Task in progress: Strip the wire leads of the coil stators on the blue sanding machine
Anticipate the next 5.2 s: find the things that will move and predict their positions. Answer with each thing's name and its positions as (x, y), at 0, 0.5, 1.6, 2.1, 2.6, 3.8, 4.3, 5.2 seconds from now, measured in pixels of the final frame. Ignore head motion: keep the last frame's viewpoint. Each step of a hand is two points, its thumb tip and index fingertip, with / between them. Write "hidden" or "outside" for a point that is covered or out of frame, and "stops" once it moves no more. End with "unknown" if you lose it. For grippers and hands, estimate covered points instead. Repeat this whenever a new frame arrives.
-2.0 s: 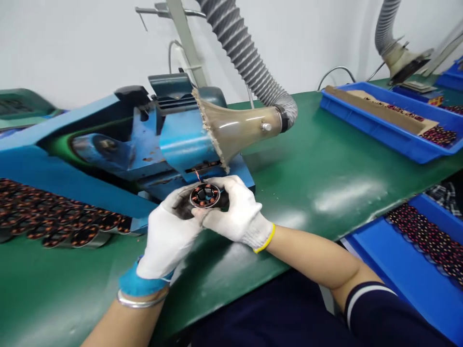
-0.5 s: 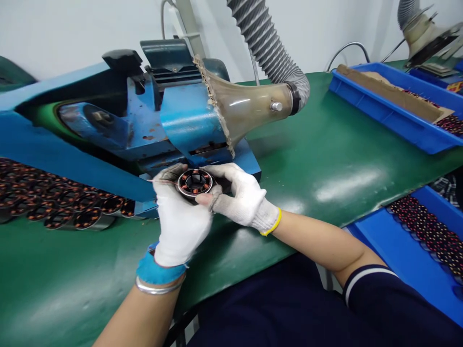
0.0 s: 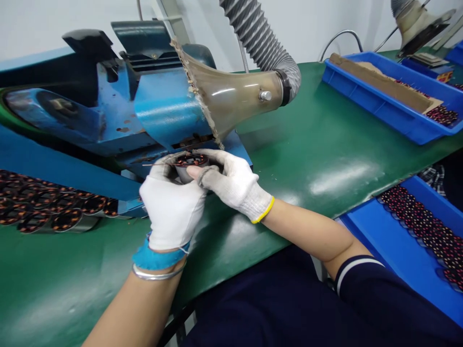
copper-wound coil stator: (191, 165) (190, 157) (194, 185) (190, 188) (208, 186) (191, 153) (185, 156) (182, 186)
left hand: (209, 168)/(193, 156) (206, 159)/(191, 149) (218, 182)/(188, 171) (213, 193)/(191, 170) (224, 187)/(201, 170) (204, 160)/(190, 145) (203, 160)/(195, 148) (204, 190)/(181, 168)
right hand: (172, 178)/(182, 160) (184, 166)/(183, 152) (206, 128)/(223, 150) (202, 148)/(223, 160) unknown

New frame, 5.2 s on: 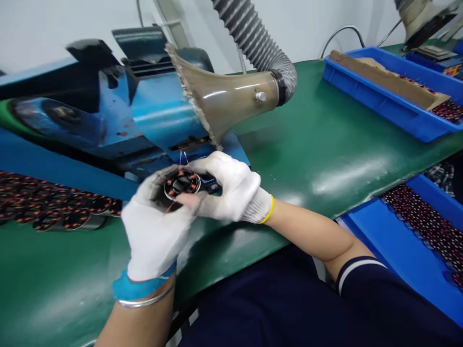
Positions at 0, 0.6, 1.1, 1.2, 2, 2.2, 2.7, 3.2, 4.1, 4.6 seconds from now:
copper-wound coil stator: (182, 185) (110, 274) hidden hidden hidden hidden hidden hidden hidden hidden
copper-wound coil stator: hidden hidden (77, 220) (74, 220) (196, 186) (209, 175) (202, 157) (203, 170) (195, 171) (190, 156)
left hand: (202, 189)/(181, 168) (124, 263)/(103, 263) (102, 216)/(79, 217) (101, 210)/(81, 212) (201, 197)/(178, 168) (216, 197)/(199, 163) (210, 175)/(203, 157) (212, 180)/(195, 160) (212, 177)/(189, 158) (208, 166)/(192, 150)
right hand: (167, 213)/(176, 172) (179, 227)/(167, 215) (187, 213)/(177, 207) (190, 212)/(179, 207) (178, 222)/(172, 169) (179, 199)/(199, 155) (169, 172)/(194, 144) (168, 196)/(189, 154) (174, 185)/(187, 157) (149, 174)/(171, 156)

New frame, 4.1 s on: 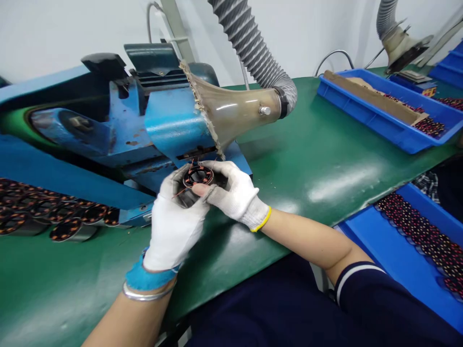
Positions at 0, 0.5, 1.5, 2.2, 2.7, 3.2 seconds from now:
copper-wound coil stator: (197, 180) (194, 165) (193, 164) (196, 187) (199, 184) (189, 167)
left hand: (214, 187)/(192, 167) (212, 175)/(195, 159) (203, 169)/(183, 159) (214, 188)/(182, 178) (208, 186)/(181, 177) (198, 169)/(169, 167)
right hand: (175, 194)/(189, 165) (154, 183)/(174, 165) (166, 177)/(185, 167) (175, 185)/(190, 171) (176, 198)/(190, 176) (160, 185)/(182, 180)

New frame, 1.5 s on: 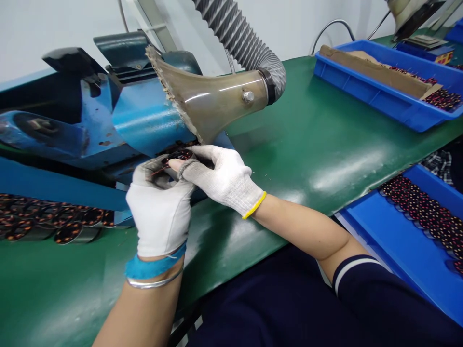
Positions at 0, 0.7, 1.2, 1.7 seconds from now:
copper-wound coil stator: (178, 161) (184, 184) (188, 181) (175, 164)
left hand: (191, 166)/(171, 157) (204, 184)/(171, 176) (200, 182)/(171, 175) (187, 166)/(158, 166)
right hand: (145, 176)/(167, 165) (158, 183)/(176, 168) (162, 196)/(178, 173) (141, 185)/(168, 178)

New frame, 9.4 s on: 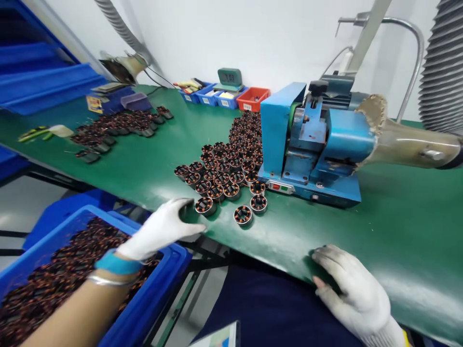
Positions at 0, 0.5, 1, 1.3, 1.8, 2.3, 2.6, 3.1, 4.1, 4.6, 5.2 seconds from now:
copper-wound coil stator: (205, 206) (286, 251) (335, 237) (318, 188) (320, 175) (321, 170) (319, 192) (321, 190) (328, 197) (323, 197) (323, 171)
right hand: (319, 271)/(312, 260) (299, 266)/(293, 220) (315, 240)/(323, 207) (298, 192)/(316, 174) (303, 173)/(317, 163) (301, 173)/(319, 162) (294, 201)/(313, 173) (313, 202)/(322, 189) (338, 179)/(347, 188) (338, 173)/(348, 181) (307, 176)/(317, 165)

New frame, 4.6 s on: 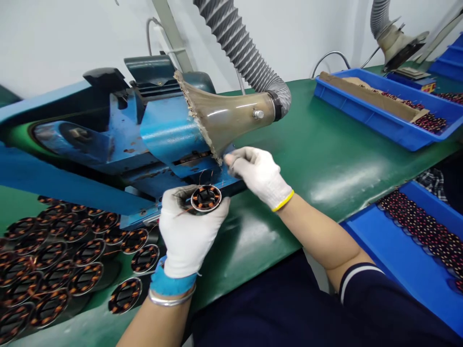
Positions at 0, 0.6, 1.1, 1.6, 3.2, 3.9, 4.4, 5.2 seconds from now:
copper-wound coil stator: (205, 200) (194, 172) (194, 168) (193, 186) (190, 171) outside outside hidden
copper-wound coil stator: (127, 296) (127, 296) (127, 296) (127, 296) (127, 296) (127, 296) (127, 296) (152, 288)
right hand: (205, 166)/(222, 166) (173, 190)/(189, 165) (176, 176)/(193, 164) (172, 201)/(187, 175) (166, 180)/(181, 166) (191, 264)/(170, 237) (197, 234)/(180, 228) (191, 291)/(175, 258)

